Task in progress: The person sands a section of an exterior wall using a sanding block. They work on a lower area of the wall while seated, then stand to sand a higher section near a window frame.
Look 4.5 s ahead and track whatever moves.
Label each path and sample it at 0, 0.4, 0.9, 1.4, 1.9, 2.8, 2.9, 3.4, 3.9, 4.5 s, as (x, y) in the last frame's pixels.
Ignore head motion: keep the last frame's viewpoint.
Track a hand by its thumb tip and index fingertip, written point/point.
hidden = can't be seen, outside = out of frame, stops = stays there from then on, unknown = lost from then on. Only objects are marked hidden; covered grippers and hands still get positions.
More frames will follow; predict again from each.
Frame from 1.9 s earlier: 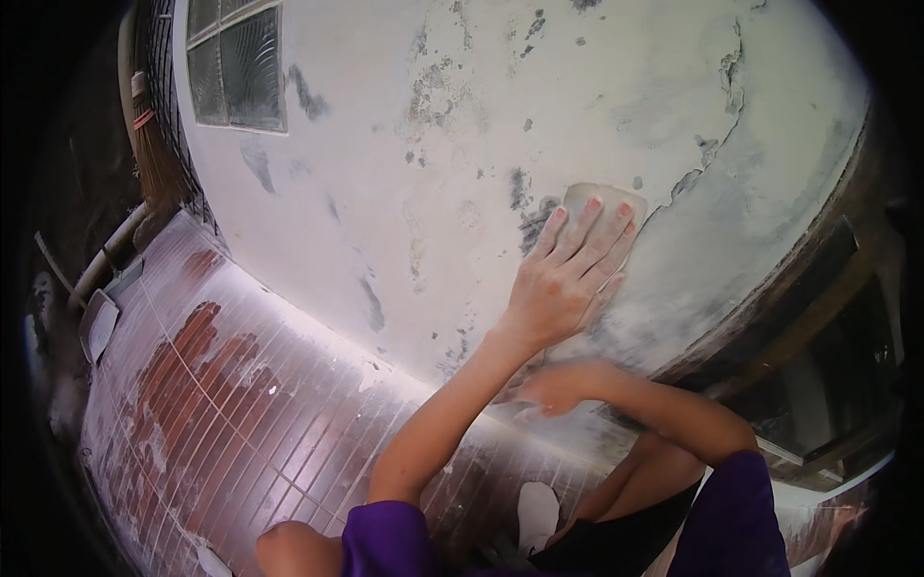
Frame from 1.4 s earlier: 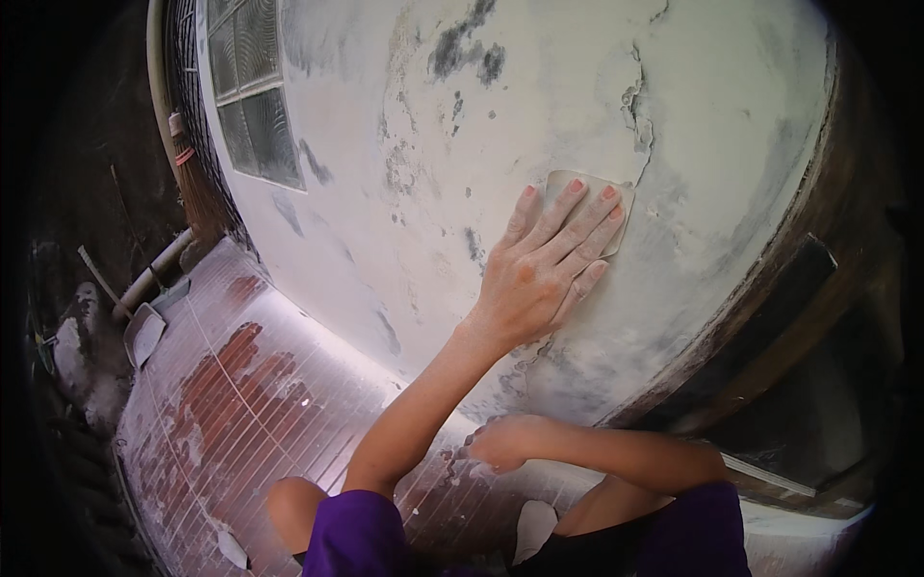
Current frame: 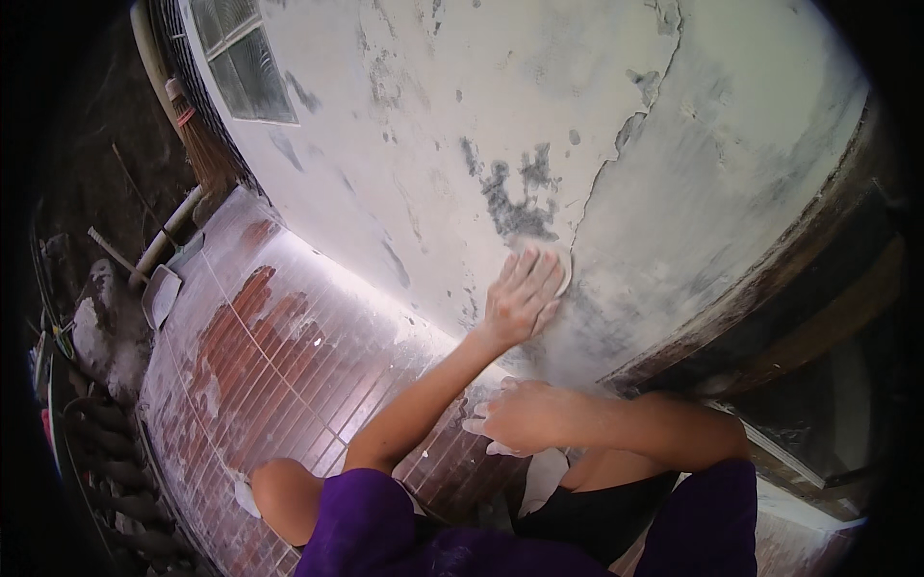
sandpaper sheet: (543, 268) (583, 218) (574, 230) (560, 235) (555, 276) (533, 258) (517, 303) (508, 347) (507, 354) (458, 308)
left hand: (562, 299)/(567, 262) (591, 267)/(596, 225) (583, 275)/(587, 231) (564, 278)/(566, 238) (561, 307)/(572, 272) (538, 298)/(546, 267) (524, 323)/(539, 303) (506, 360)/(533, 347) (494, 373)/(516, 351) (459, 312)/(463, 302)
right hand: (497, 445)/(491, 426) (487, 444)/(482, 424) (493, 446)/(485, 427) (487, 454)/(478, 432) (498, 444)/(490, 436) (496, 446)/(488, 438) (499, 447)/(491, 439) (494, 446)/(493, 439) (489, 435)/(485, 422) (477, 336)/(441, 281)

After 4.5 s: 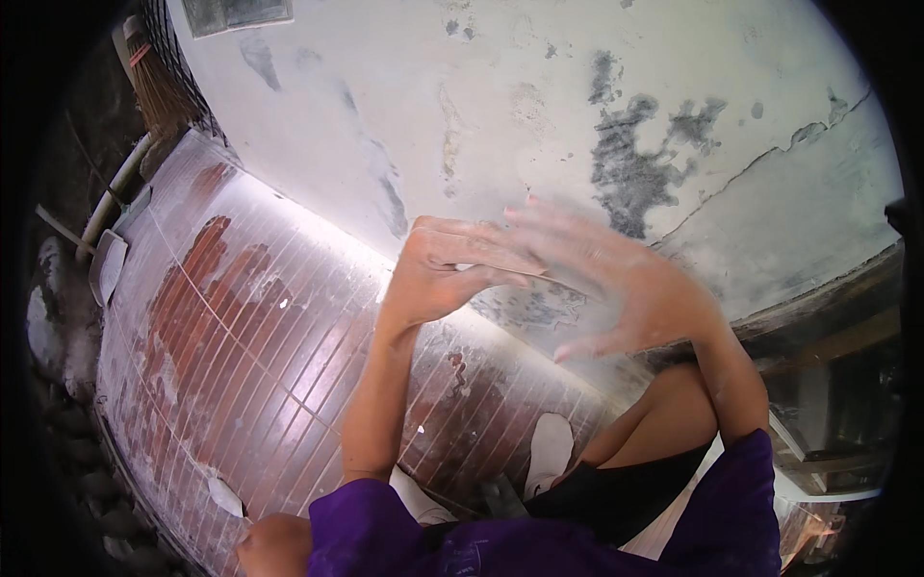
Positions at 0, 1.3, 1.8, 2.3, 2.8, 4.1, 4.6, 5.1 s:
sandpaper sheet: (517, 271) (528, 209) (592, 157) (666, 127) (469, 218) (609, 162) (492, 187) (642, 110)
left hand: (515, 277)/(527, 265) (347, 145)/(369, 95) (287, 183)/(305, 135) (298, 194)/(318, 157) (334, 184)/(355, 148) (335, 217)/(352, 182) (373, 212)/(398, 176) (362, 224)/(382, 190)
right hand: (552, 311)/(513, 237) (545, 236)/(514, 229) (603, 190)/(546, 177) (698, 149)/(617, 118) (476, 245)/(451, 235) (634, 199)/(571, 157) (506, 205)/(461, 190) (599, 156)/(519, 135)

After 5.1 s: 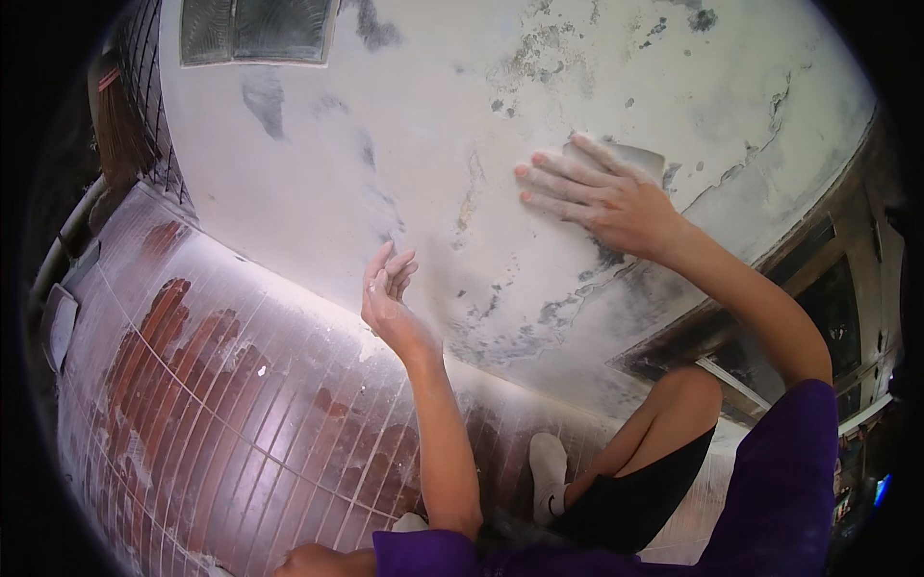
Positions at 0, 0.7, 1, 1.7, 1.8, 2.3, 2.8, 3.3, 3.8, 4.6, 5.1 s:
sandpaper sheet: (614, 170) (531, 236) (500, 243) (433, 246) (453, 231) (489, 207) (472, 367) (390, 362) (523, 243) (559, 219) (546, 262)
left hand: (377, 277)/(389, 245) (370, 279)/(380, 252) (374, 267)/(380, 238) (352, 268)/(359, 236) (355, 265)/(362, 231) (392, 272)/(401, 241) (367, 322)/(387, 306) (415, 357)/(393, 350) (559, 263)/(538, 224) (595, 248)/(580, 201) (567, 287)/(563, 245)
right hand: (581, 206)/(523, 193) (537, 250)/(489, 233) (502, 269)/(464, 258) (448, 273)/(420, 266) (470, 252)/(437, 254) (503, 231)/(453, 231) (476, 371)/(474, 375) (448, 375)/(435, 373) (469, 436)/(457, 431) (490, 439)/(474, 434) (488, 445)/(479, 444)

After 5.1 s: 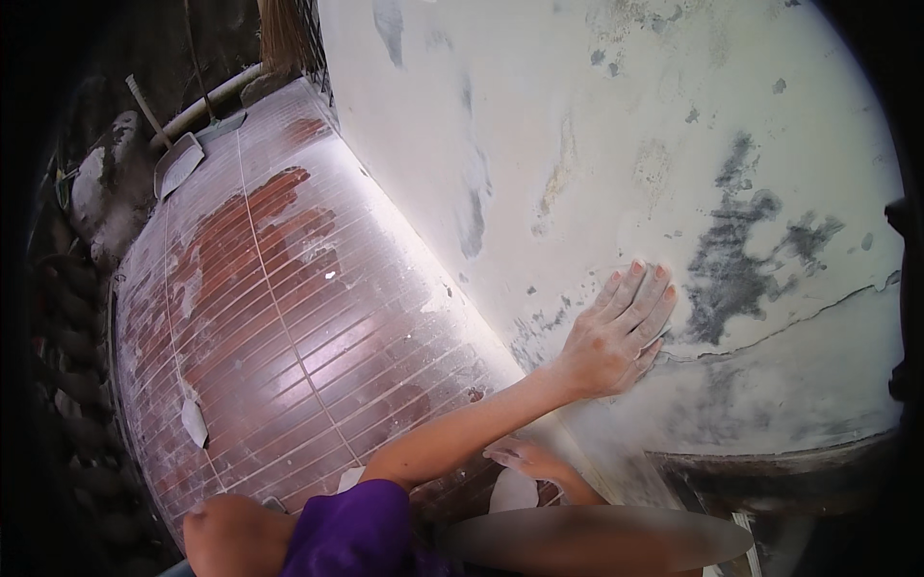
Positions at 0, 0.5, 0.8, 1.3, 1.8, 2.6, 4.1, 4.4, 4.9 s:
sandpaper sheet: (638, 300) (656, 264) (684, 170) (640, 289) (573, 303) (556, 297) (692, 219) (666, 232) (664, 243)
left hand: (649, 342)/(665, 288) (657, 307)/(676, 251) (692, 235)/(694, 159) (641, 324)/(661, 274) (579, 326)/(595, 295) (569, 319)/(566, 278) (645, 269)/(699, 227) (627, 268)/(685, 237) (639, 293)/(692, 245)
right hand: (491, 457)/(486, 451) (497, 448)/(492, 440) (492, 455)/(487, 445) (501, 441)/(496, 437) (502, 439)/(489, 442) (500, 443)/(486, 449) (582, 474)/(569, 437) (563, 445)/(549, 431) (549, 452)/(550, 451)

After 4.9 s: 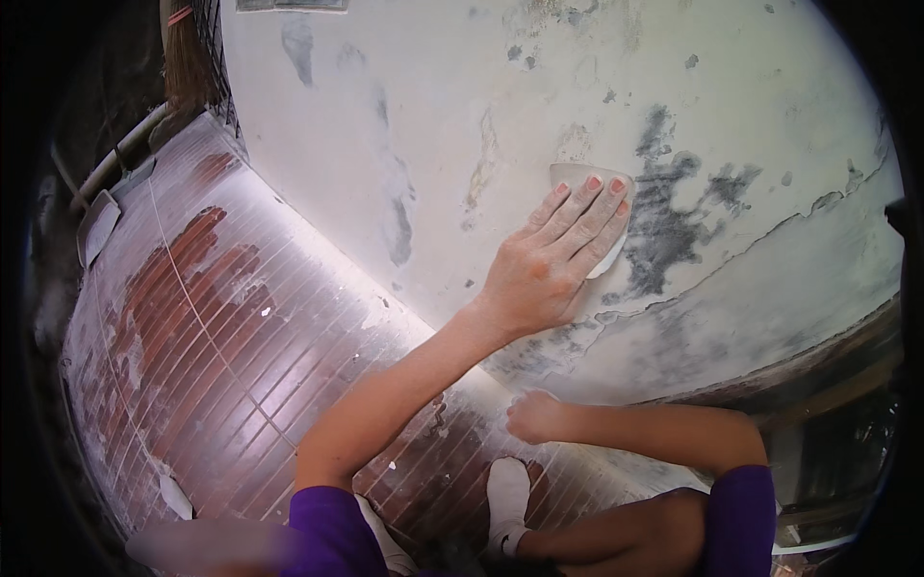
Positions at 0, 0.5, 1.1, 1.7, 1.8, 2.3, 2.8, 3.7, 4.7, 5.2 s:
sandpaper sheet: (592, 213) (580, 247) (589, 251) (571, 258) (596, 243) (629, 185) (649, 217) (673, 187) (634, 201) (546, 226)
left hand: (576, 264)/(619, 210) (581, 287)/(613, 242) (585, 288)/(626, 241) (580, 287)/(599, 243) (600, 277)/(620, 232) (607, 234)/(645, 198) (618, 264)/(660, 224) (684, 246)/(703, 179) (654, 251)/(663, 192) (571, 252)/(561, 196)
right hand: (523, 433)/(523, 432) (499, 424)/(498, 423) (467, 382)/(463, 381) (508, 424)/(501, 421) (505, 423)/(495, 420) (522, 431)/(515, 429) (532, 445)/(531, 443) (514, 431)/(511, 430) (522, 449)/(516, 443) (520, 452)/(513, 445)

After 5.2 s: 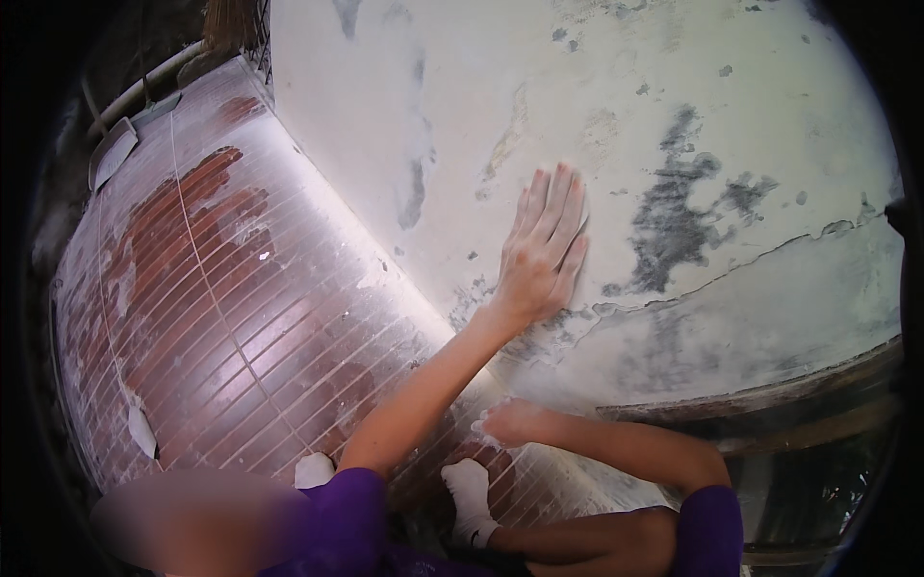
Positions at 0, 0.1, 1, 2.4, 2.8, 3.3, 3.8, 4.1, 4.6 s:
sandpaper sheet: (560, 209) (584, 130) (561, 127) hidden (570, 177) (598, 153) (506, 264) (507, 259) (567, 202)
left hand: (580, 240)/(580, 182) (606, 167)/(599, 98) (590, 164)/(578, 97) unknown
right hand: (493, 439)/(487, 431) (495, 440)/(490, 434) (507, 431)/(500, 426) (489, 416)/(468, 407) (530, 426)/(514, 403) (518, 457)/(501, 439) (469, 475)/(463, 466) (487, 482)/(480, 469) (485, 471)/(477, 461)

